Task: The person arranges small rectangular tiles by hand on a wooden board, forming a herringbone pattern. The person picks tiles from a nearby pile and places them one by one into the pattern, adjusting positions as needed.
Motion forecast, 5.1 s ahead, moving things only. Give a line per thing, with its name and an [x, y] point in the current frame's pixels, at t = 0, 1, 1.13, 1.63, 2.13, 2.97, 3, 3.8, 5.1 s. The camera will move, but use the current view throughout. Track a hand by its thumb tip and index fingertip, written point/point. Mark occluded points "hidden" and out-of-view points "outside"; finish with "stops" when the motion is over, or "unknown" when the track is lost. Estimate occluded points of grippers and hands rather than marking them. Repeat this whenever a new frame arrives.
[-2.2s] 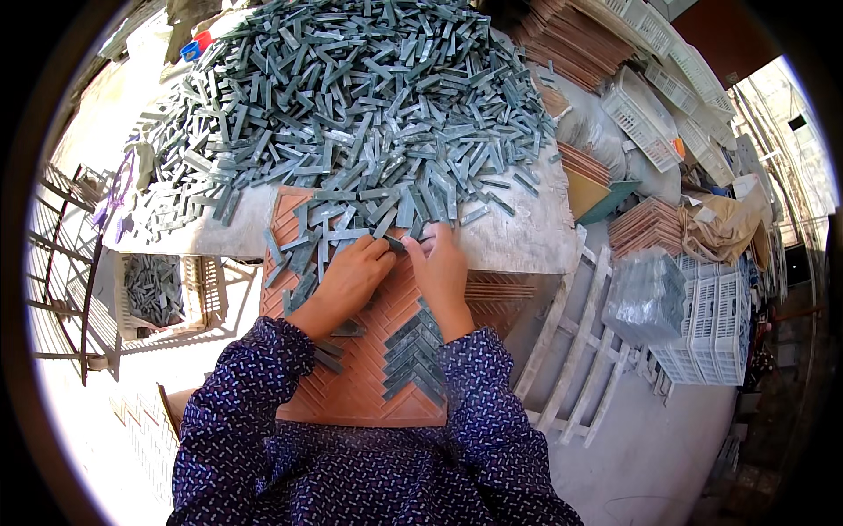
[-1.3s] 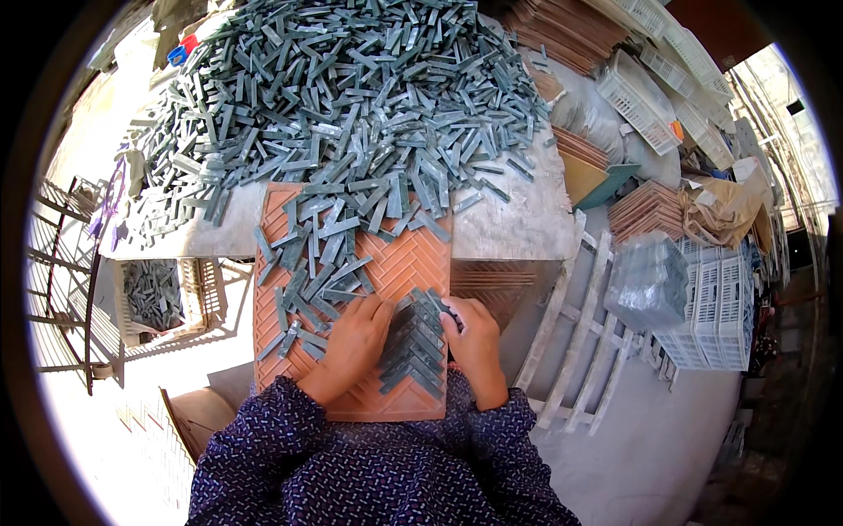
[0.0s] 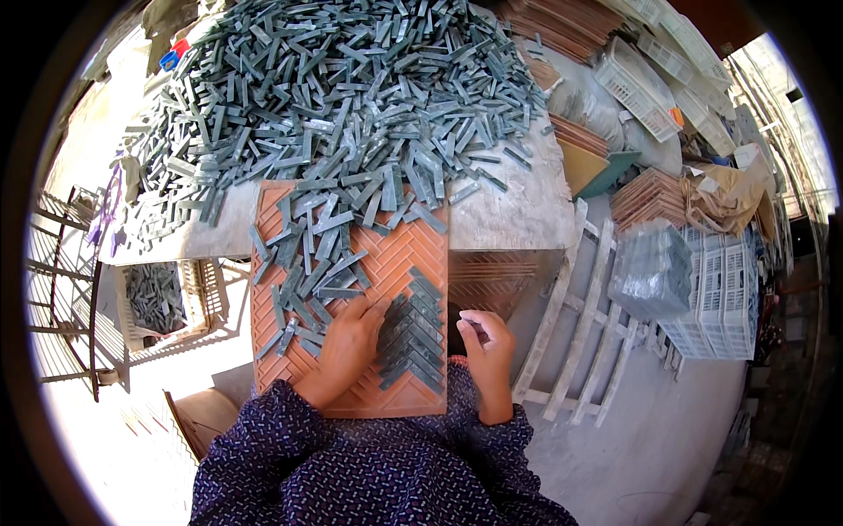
gray-green rectangular tile: [340, 293] [340, 293] [340, 293] [390, 308] [455, 325] hidden hidden hidden hidden
gray-green rectangular tile: [429, 218] [429, 218] [429, 218] [429, 218] [429, 218] [433, 219] [433, 219] [426, 267] [425, 269]
left hand: [379, 320]/[387, 302] [387, 338]/[387, 315] [380, 349]/[379, 334] [372, 314]/[377, 295] [379, 312]/[378, 298] [383, 302]/[385, 291] [382, 303]/[383, 292] [375, 288]/[376, 278] [377, 296]/[381, 276]
right hand: [461, 323]/[465, 313] [410, 304]/[416, 301] [381, 291]/[385, 279] [411, 311]/[409, 295] [451, 328]/[455, 313] [440, 233]/[445, 216] [441, 233]/[446, 216] [443, 274]/[443, 269] [463, 318]/[467, 312]

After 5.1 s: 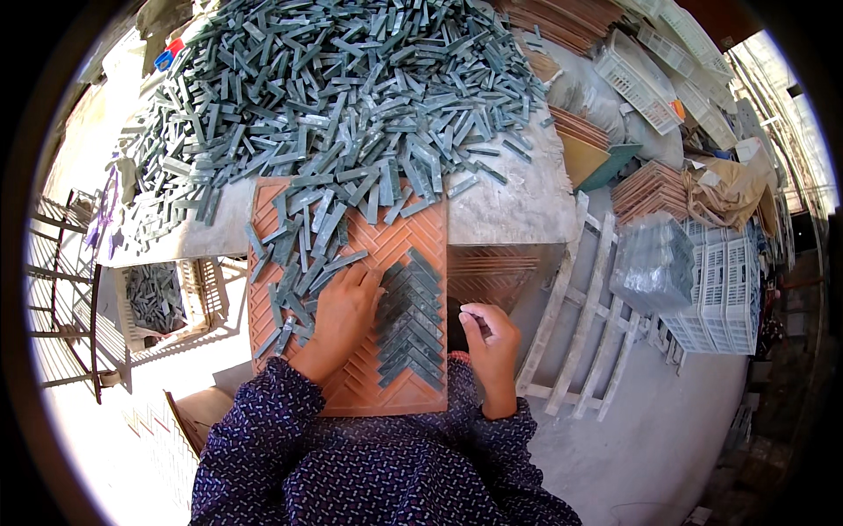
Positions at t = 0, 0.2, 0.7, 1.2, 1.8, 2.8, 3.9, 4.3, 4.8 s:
gray-green rectangular tile: [416, 208] [416, 208] [416, 208] [409, 211] [461, 254] [423, 246] hidden hidden hidden
gray-green rectangular tile: [398, 205] [398, 205] [398, 205] [398, 205] [398, 205] [398, 205] [414, 199] [405, 253] [399, 253]
left hand: [376, 293]/[379, 272] [374, 293]/[382, 274] [381, 289]/[387, 274] [359, 304]/[361, 293] [428, 315]/[427, 271] [419, 341]/[424, 301] [398, 342]/[399, 315] [386, 321]/[389, 300] [381, 294]/[385, 274]
right hand: [464, 314]/[467, 308] [463, 312]/[467, 305] [419, 253]/[422, 249] [432, 219]/[431, 203] [470, 266]/[476, 258] [441, 250]/[439, 240] [421, 216]/[430, 203] [426, 234]/[427, 232] [420, 248]/[421, 241]

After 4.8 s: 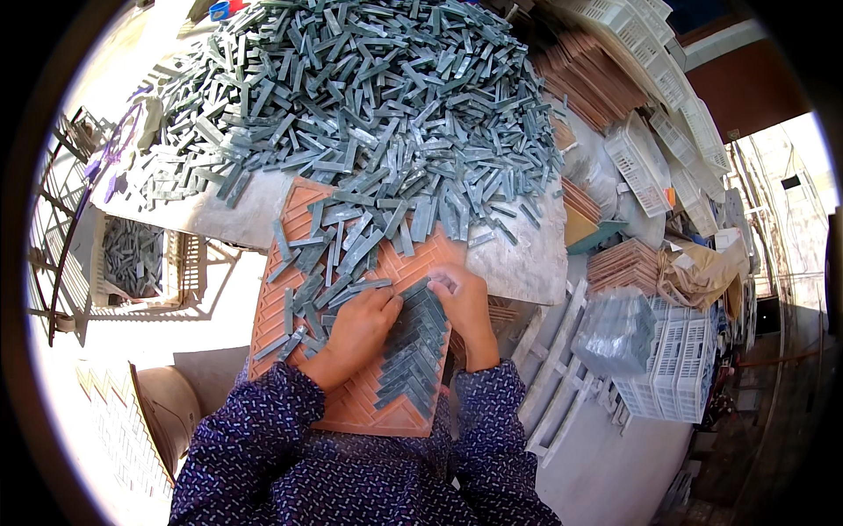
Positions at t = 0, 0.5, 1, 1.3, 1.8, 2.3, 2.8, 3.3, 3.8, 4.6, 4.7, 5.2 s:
gray-green rectangular tile: [407, 238] [406, 239] [443, 280] [431, 279] [415, 277] stops
gray-green rectangular tile: hidden hidden hidden hidden hidden hidden hidden hidden [439, 243] [439, 276] [438, 274] [445, 292]
left hand: [387, 319]/[396, 302] [396, 309]/[398, 300] [396, 308]/[401, 295] [395, 306]/[401, 290] [393, 292]/[398, 280] [395, 296]/[398, 287] [383, 303]/[385, 296] [404, 323]/[413, 296] [402, 318]/[411, 297] [400, 316]/[409, 295] [399, 314]/[408, 294] [401, 315]/[412, 288]
right hand: [431, 285]/[432, 278] [409, 252]/[421, 246] [454, 289]/[455, 277] [448, 280]/[447, 269] [420, 264]/[426, 261] [430, 273]/[434, 268] [413, 283]/[417, 278] [428, 271]/[432, 269] [450, 256]/[450, 249] [439, 286]/[447, 278] [439, 285]/[447, 278] [445, 298]/[450, 291]

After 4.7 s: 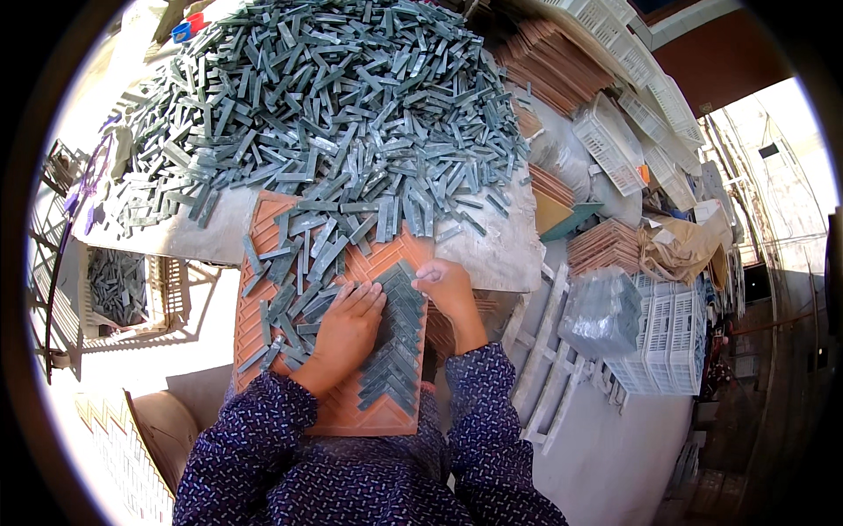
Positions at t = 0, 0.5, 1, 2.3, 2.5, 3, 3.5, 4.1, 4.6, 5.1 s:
gray-green rectangular tile: [411, 272] [418, 289] [367, 334] hidden hidden hidden hidden hidden hidden hidden
gray-green rectangular tile: hidden hidden hidden [421, 223] [418, 251] [410, 276] [418, 271] [409, 266] stops
left hand: [375, 316]/[382, 295] [376, 316]/[383, 289] [370, 327]/[380, 333] [175, 331]/[177, 321] [172, 318]/[174, 305] [287, 291]/[297, 287] [399, 234]/[389, 207] [362, 278]/[364, 257] [367, 278]/[366, 263] [374, 277]/[377, 260]
right hand: [413, 283]/[420, 275] [418, 295]/[422, 287] [405, 351]/[407, 340] [420, 231]/[433, 225] [416, 263]/[426, 258] [414, 287]/[418, 275] [411, 274]/[417, 266] [415, 284]/[421, 273] [408, 276]/[415, 268] [412, 275]/[417, 270]

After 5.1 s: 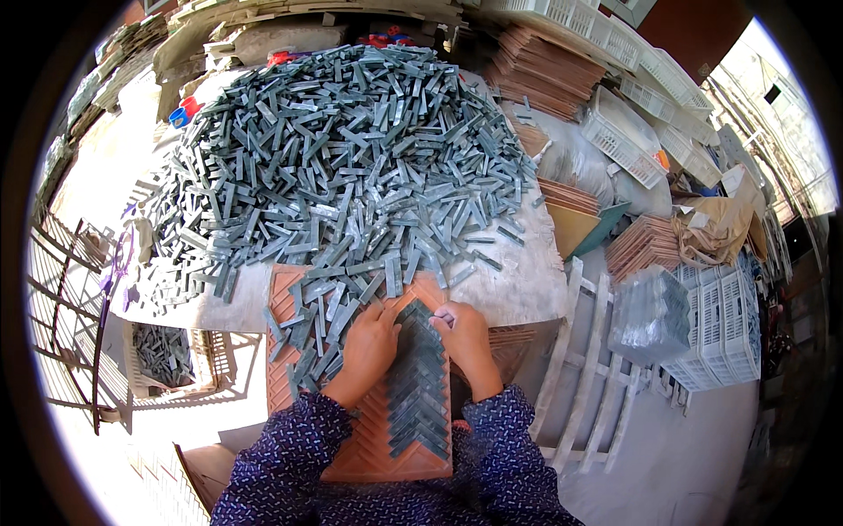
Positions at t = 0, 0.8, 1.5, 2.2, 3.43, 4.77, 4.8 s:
gray-green rectangular tile: hidden hidden hidden hidden [429, 293] [416, 320] [417, 312]
left hand: [395, 328]/[395, 311] [398, 328]/[397, 321] [398, 327]/[400, 318] [386, 356]/[394, 339] [348, 390]/[351, 382] [368, 400]/[370, 393] [369, 400]/[370, 393]
right hand: [435, 320]/[439, 314] [434, 312]/[443, 304] [445, 318]/[449, 313] [423, 264]/[437, 256] [426, 294]/[429, 283] [435, 319]/[439, 311] [437, 309]/[440, 302]

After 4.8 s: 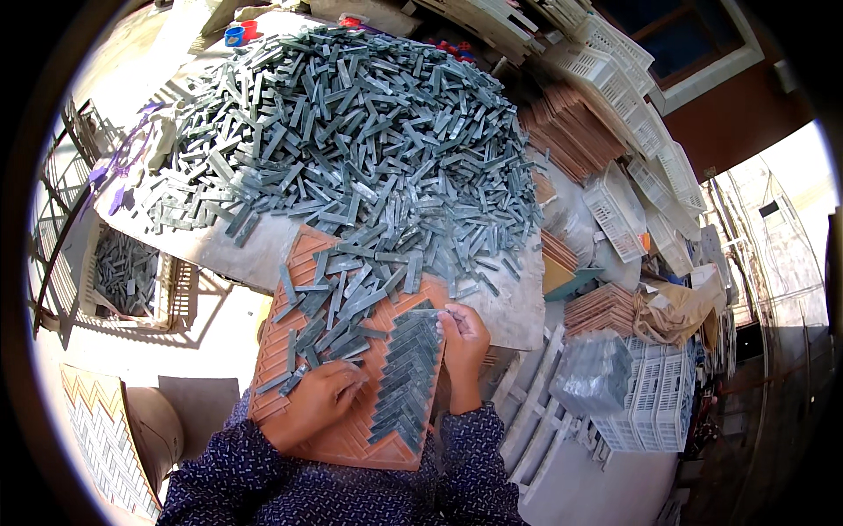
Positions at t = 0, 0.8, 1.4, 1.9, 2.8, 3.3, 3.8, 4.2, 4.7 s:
gray-green rectangular tile: [423, 313] [423, 306] [375, 344] [357, 433] [349, 424] [356, 426] stops
gray-green rectangular tile: [356, 366] [353, 365] [345, 362] [335, 386] [319, 425] [332, 416] stops
gray-green rectangular tile: hidden hidden hidden hidden [319, 396] [319, 396] [362, 412] [354, 404] [357, 417]
gray-green rectangular tile: hidden hidden hidden hidden [323, 386] [323, 386] [323, 386] [327, 387] [331, 411]
left hand: [359, 385]/[362, 378] [349, 382]/[355, 376] [324, 385]/[331, 368] [323, 377]/[328, 361] [305, 442]/[304, 427] [316, 435]/[318, 420] [307, 415]/[315, 397] [314, 393]/[321, 376] [314, 421]/[319, 404]
right hand: [440, 315]/[444, 310] [413, 306]/[423, 300] [378, 355]/[384, 341] [358, 443]/[365, 427] [349, 434]/[361, 427] [347, 422]/[353, 410] [372, 421]/[368, 405] [358, 417]/[359, 406] [359, 421]/[359, 410]

